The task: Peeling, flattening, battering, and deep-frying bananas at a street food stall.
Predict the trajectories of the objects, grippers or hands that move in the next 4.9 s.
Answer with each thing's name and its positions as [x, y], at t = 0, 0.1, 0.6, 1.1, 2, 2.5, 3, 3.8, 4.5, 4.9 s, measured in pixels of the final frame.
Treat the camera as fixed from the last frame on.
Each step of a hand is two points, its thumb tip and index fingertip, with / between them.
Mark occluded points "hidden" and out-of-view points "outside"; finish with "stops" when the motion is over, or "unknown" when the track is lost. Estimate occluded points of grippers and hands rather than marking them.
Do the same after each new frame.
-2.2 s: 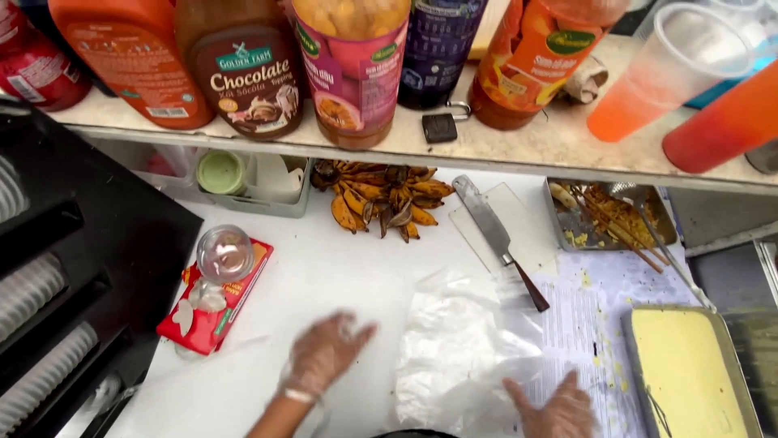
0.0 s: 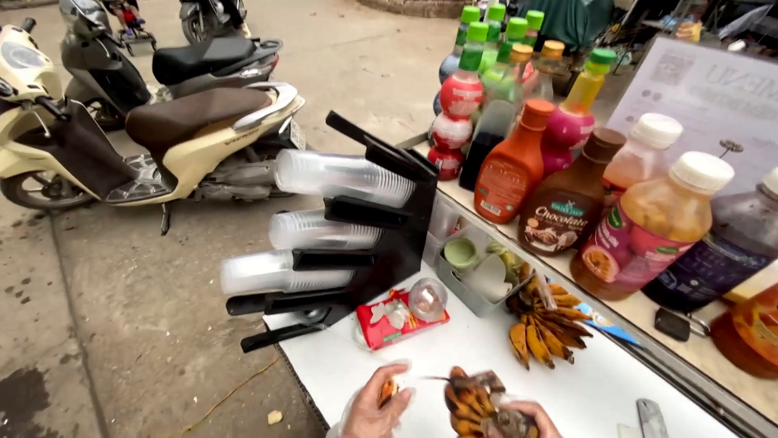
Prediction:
bunch of small bananas with dark empty peels: [480, 408] [475, 423] outside [474, 430] [462, 344] [468, 359] stops
small pale banana: hidden hidden [447, 400] [443, 391] [401, 357] outside outside outside outside outside
small banana with a brown bruise: hidden hidden hidden hidden [395, 432] hidden hidden outside outside outside
left hand: [409, 389]/[407, 371] [422, 400]/[418, 370] [467, 423]/[459, 415] [444, 404]/[440, 405] [395, 358]/[415, 385] outside outside outside outside outside
right hand: [485, 426]/[500, 406] [487, 430]/[498, 411] outside/[502, 426] [456, 433]/[463, 406] [442, 362]/[449, 343] outside outside outside outside outside

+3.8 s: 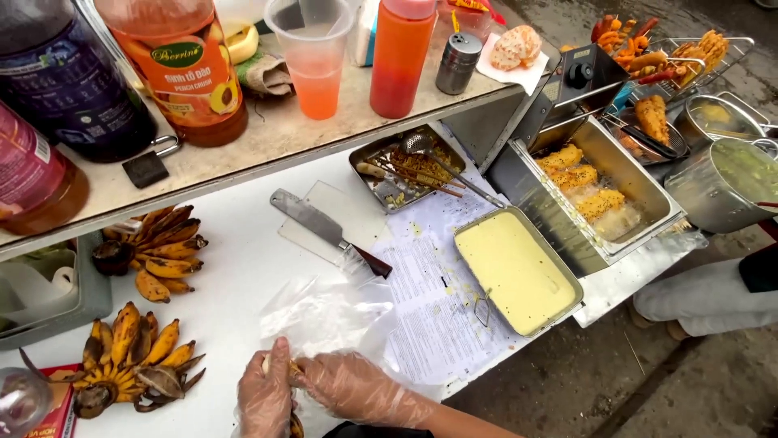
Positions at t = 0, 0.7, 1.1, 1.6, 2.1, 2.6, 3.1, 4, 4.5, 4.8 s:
small pale banana: [277, 363] [300, 352] [300, 353] [301, 362] [340, 323] [319, 343] [324, 350] [427, 310] [423, 298] [423, 298]
small banana with a brown bruise: [294, 423] [314, 417] [315, 419] [306, 420] [337, 381] [330, 402] [338, 404] [338, 376] [321, 371] [323, 375]
banana peel strip: hidden hidden [329, 326] [334, 317] [358, 295] [409, 176] stops
left hand: [282, 335]/[289, 365] [260, 341]/[303, 337] [262, 342]/[301, 327] [304, 347]/[315, 332] [331, 298]/[344, 310] [306, 327]/[330, 324] [314, 333]/[335, 330] [335, 327]/[345, 342] [308, 326]/[316, 329] [316, 334]/[312, 348]
right hand: [304, 382]/[301, 363] [319, 333]/[316, 351] [312, 335]/[312, 349] [330, 289]/[323, 294] [334, 263]/[339, 277] [368, 205]/[385, 174] [365, 213]/[357, 222] [412, 309]/[435, 282] [324, 369]/[311, 361] [333, 361]/[330, 380]

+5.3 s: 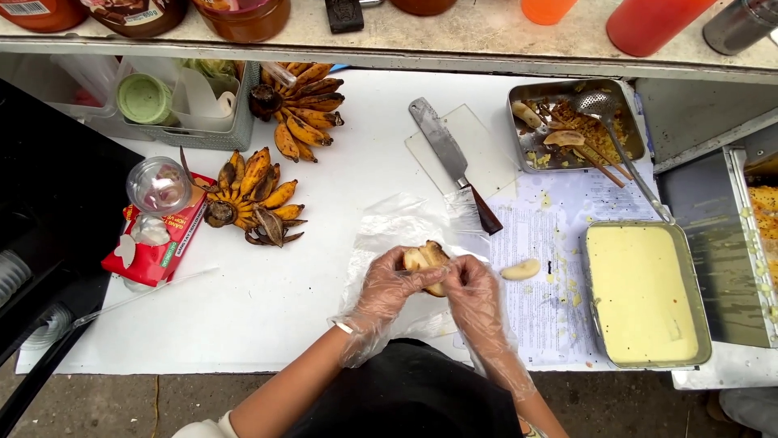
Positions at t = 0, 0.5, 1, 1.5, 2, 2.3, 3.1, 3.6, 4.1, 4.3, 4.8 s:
bunch of small bananas with dark empty peels: [253, 200] [253, 200] [253, 200] [253, 200] [253, 200] [253, 200] [253, 200] [253, 200] [264, 201] [275, 219] [266, 223]
small banana with a brown bruise: [422, 265] [424, 281] [427, 256] [428, 237] [420, 224] [418, 222] [441, 226] [495, 239] [544, 252] stops
small ripe banana: hidden hidden hidden hidden hidden hidden hidden hidden hidden [300, 238] [359, 205]
yellow-brown banana peel: hidden [445, 255] [444, 223] [553, 128] [533, 119] stops
left hand: [445, 273]/[426, 261] [423, 255]/[428, 236] [430, 234]/[439, 220] [432, 206]/[458, 212] [437, 211]/[435, 209] [437, 206]/[434, 191] [433, 183]/[463, 199] [257, 213]/[207, 222] [241, 203]/[240, 214] [243, 204]/[258, 216] [256, 223]/[236, 232]
right hand: [453, 266]/[447, 272] [461, 249]/[455, 256] [461, 205]/[457, 214] [572, 118]/[551, 130] [440, 216]/[433, 219] [437, 211]/[430, 219] [430, 241]/[452, 206] [506, 232]/[531, 220] [290, 236]/[290, 214] [300, 255]/[291, 235] [325, 215]/[348, 202]

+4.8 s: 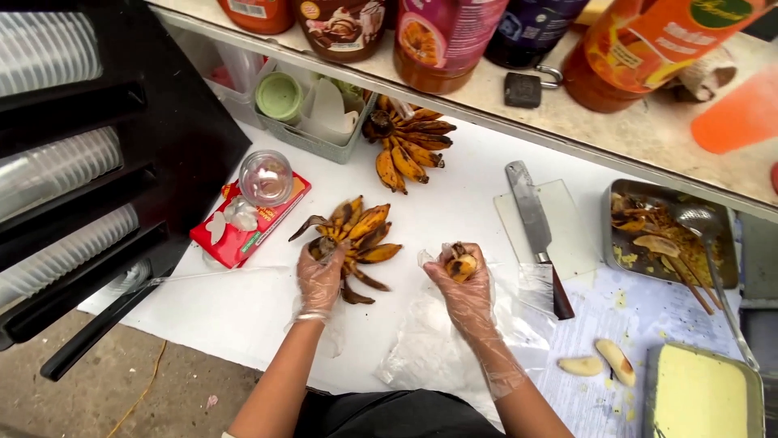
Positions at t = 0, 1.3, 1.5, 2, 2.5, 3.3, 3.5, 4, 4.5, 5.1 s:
small ripe banana: [459, 263] [417, 299] [425, 306] [413, 292] [405, 292] [435, 297] [439, 296] [443, 323] [453, 321] [446, 310]
yellow-brown banana peel: hidden hidden hidden hidden [417, 307] [435, 318] [439, 318] [451, 299] [461, 281] [452, 291]
left hand: [346, 243]/[318, 242] [458, 307]/[440, 307] [415, 277]/[435, 281] [396, 274]/[427, 275] [377, 251]/[417, 270] [469, 305]/[450, 299] [474, 305]/[458, 301] [444, 283]/[445, 283] [446, 286]/[449, 278] [420, 267]/[461, 275]
right hand: [423, 262]/[448, 256] [454, 285]/[446, 306] [459, 293]/[452, 314] [435, 303]/[430, 327] [441, 305]/[450, 304] [459, 309]/[459, 318] [467, 301]/[464, 312] [456, 306]/[442, 308] [485, 296]/[477, 302] [467, 306]/[462, 312]

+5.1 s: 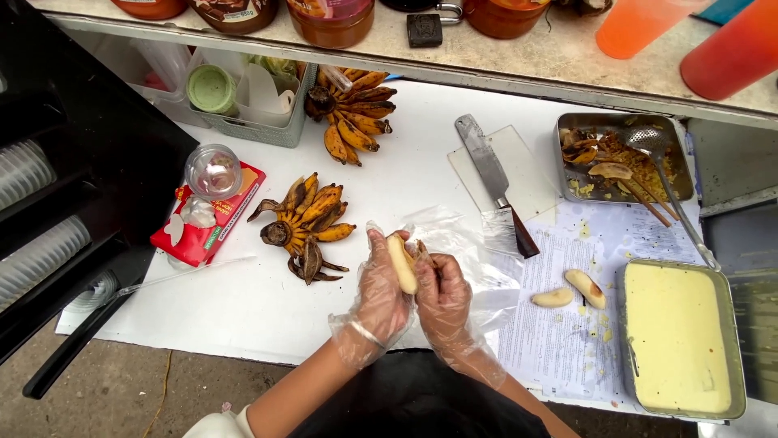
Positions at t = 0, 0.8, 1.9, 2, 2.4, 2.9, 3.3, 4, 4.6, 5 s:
clear plastic bag: [444, 277] [444, 277] [425, 265] [423, 269] [424, 266] [431, 269] stops
small ripe banana: [401, 264] [421, 256] [358, 230] [357, 235] [441, 298] [428, 285] [428, 289] [431, 327] [420, 321] [420, 316]
yellow-brown banana peel: [422, 253] [602, 182] [587, 165] stops
left hand: [368, 227]/[412, 229] [430, 250]/[444, 231] [383, 228]/[372, 224] [388, 230]/[357, 217] [430, 308]/[445, 280] [433, 299]/[438, 277] [430, 303]/[439, 280] [401, 372]/[397, 307] [388, 342]/[370, 322] [376, 320]/[375, 337]
right hand: [424, 258]/[421, 265] [625, 169]/[608, 180] [499, 260]/[504, 263] [503, 266]/[506, 262] [478, 312]/[487, 317] [488, 318]/[487, 325] [473, 347]/[471, 344] [506, 368]/[513, 380] [422, 332]/[416, 309] [433, 343]/[421, 316]

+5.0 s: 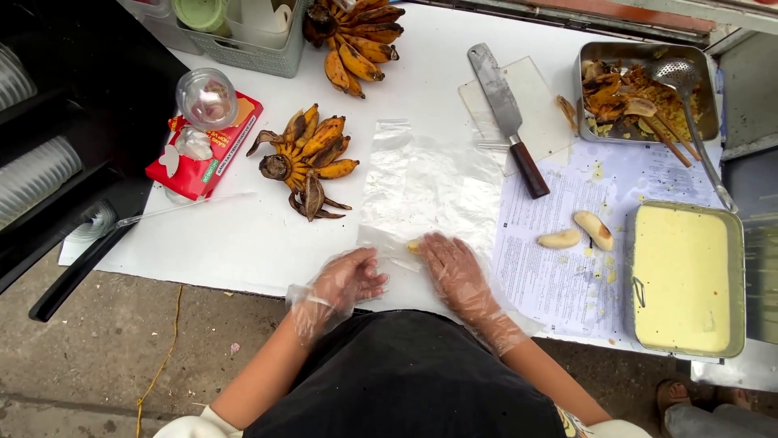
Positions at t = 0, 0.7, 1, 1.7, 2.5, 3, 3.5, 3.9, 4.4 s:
clear plastic bag: [432, 201] [430, 172] [436, 169] [430, 180] [421, 206] stops
small ripe banana: [419, 246] [437, 212] [429, 209] [430, 209] hidden hidden hidden [416, 234] [416, 234]
knife with dark wooden handle: [506, 118] [506, 118] [506, 118] [506, 118] [495, 170] [553, 190] stops
clear plastic cutting board: [517, 112] [517, 112] [517, 112] [517, 112] [517, 112] [485, 114] [500, 116] [448, 142] [417, 206]
left hand: [375, 247]/[375, 263] [424, 237]/[437, 201] [407, 232]/[420, 202] [379, 188]/[371, 200] unknown
right hand: [431, 273]/[421, 247] [458, 174]/[463, 172] [441, 229]/[441, 200] [490, 216]/[496, 230] [507, 209]/[516, 193] unknown

